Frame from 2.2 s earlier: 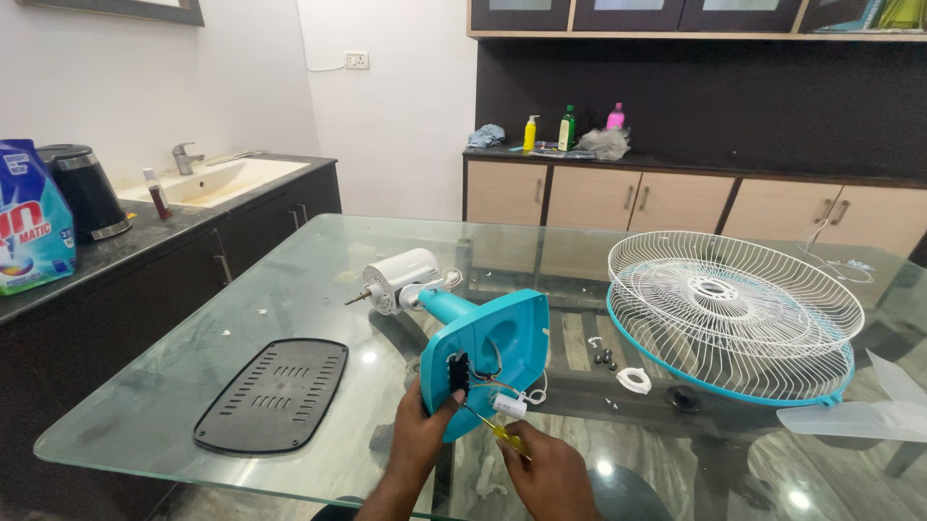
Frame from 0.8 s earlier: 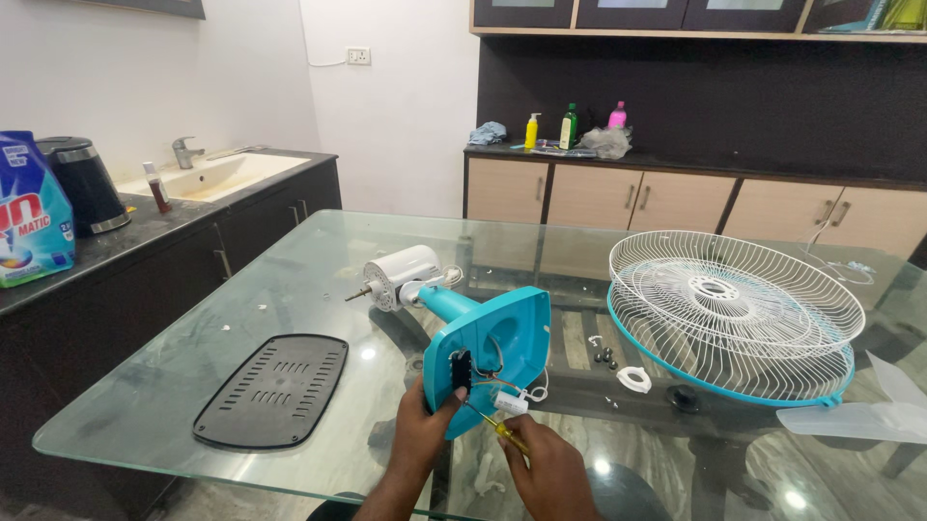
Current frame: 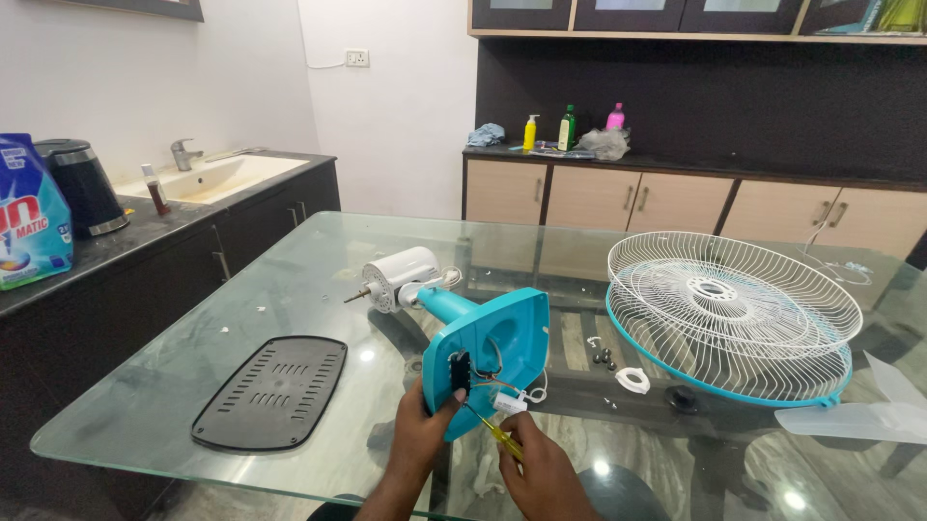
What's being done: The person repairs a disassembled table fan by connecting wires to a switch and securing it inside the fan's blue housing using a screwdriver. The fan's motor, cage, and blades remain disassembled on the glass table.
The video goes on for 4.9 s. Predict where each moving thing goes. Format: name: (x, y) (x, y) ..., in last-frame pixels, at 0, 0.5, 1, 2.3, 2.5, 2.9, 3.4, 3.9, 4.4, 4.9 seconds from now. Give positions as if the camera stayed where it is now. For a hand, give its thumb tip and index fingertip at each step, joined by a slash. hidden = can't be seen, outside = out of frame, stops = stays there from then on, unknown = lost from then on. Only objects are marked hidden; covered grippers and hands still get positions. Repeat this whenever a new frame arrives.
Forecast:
right hand: (500, 447)/(506, 427) (505, 438)/(509, 435) (503, 446)/(508, 422) (499, 443)/(505, 430) (498, 442)/(504, 429) (496, 434)/(499, 441) (505, 429)/(496, 444) (494, 441)/(502, 431) (496, 439)/(505, 439) (495, 434)/(497, 440)

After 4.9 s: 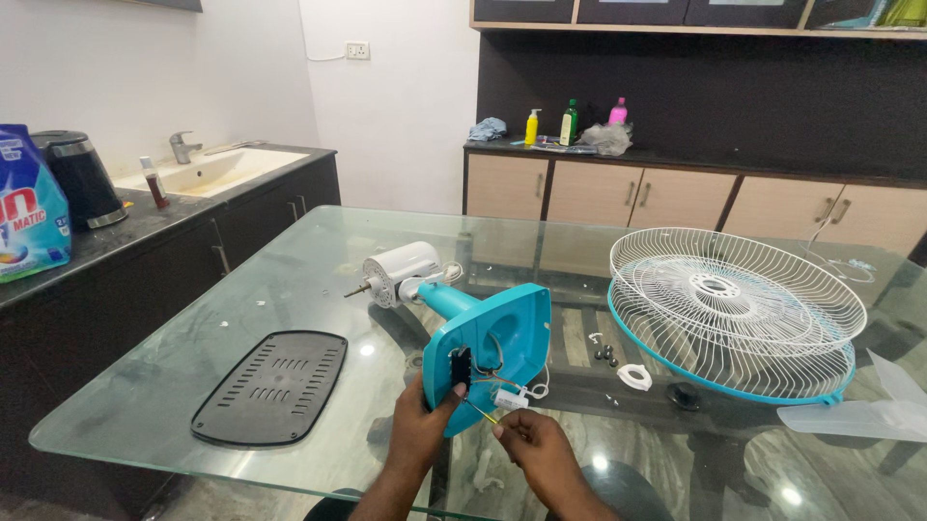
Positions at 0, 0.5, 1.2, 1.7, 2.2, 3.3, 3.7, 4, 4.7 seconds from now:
yellow-handled screwdriver: (497, 423) (514, 415) (519, 411) (559, 399) (640, 385) (617, 392) (565, 389) (510, 365) (487, 345)
left hand: (461, 387)/(453, 371) (461, 384)/(454, 369) (470, 363)/(432, 310) (467, 359)/(451, 324) stops
right hand: (495, 429)/(497, 435) (513, 425)/(518, 419) (517, 422)/(519, 402) (556, 405)/(558, 390) (625, 393)/(636, 391) (615, 404)/(624, 399) (555, 393)/(560, 388) (495, 371)/(497, 371) (472, 353)/(470, 356)

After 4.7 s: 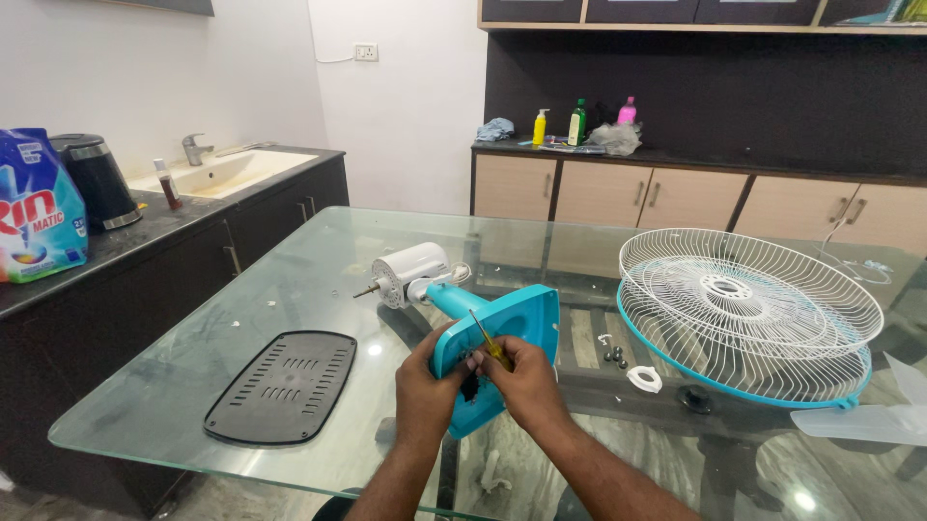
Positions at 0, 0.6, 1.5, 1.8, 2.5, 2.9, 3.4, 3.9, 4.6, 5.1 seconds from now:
yellow-handled screwdriver: (492, 346) (491, 345) (480, 354) stops

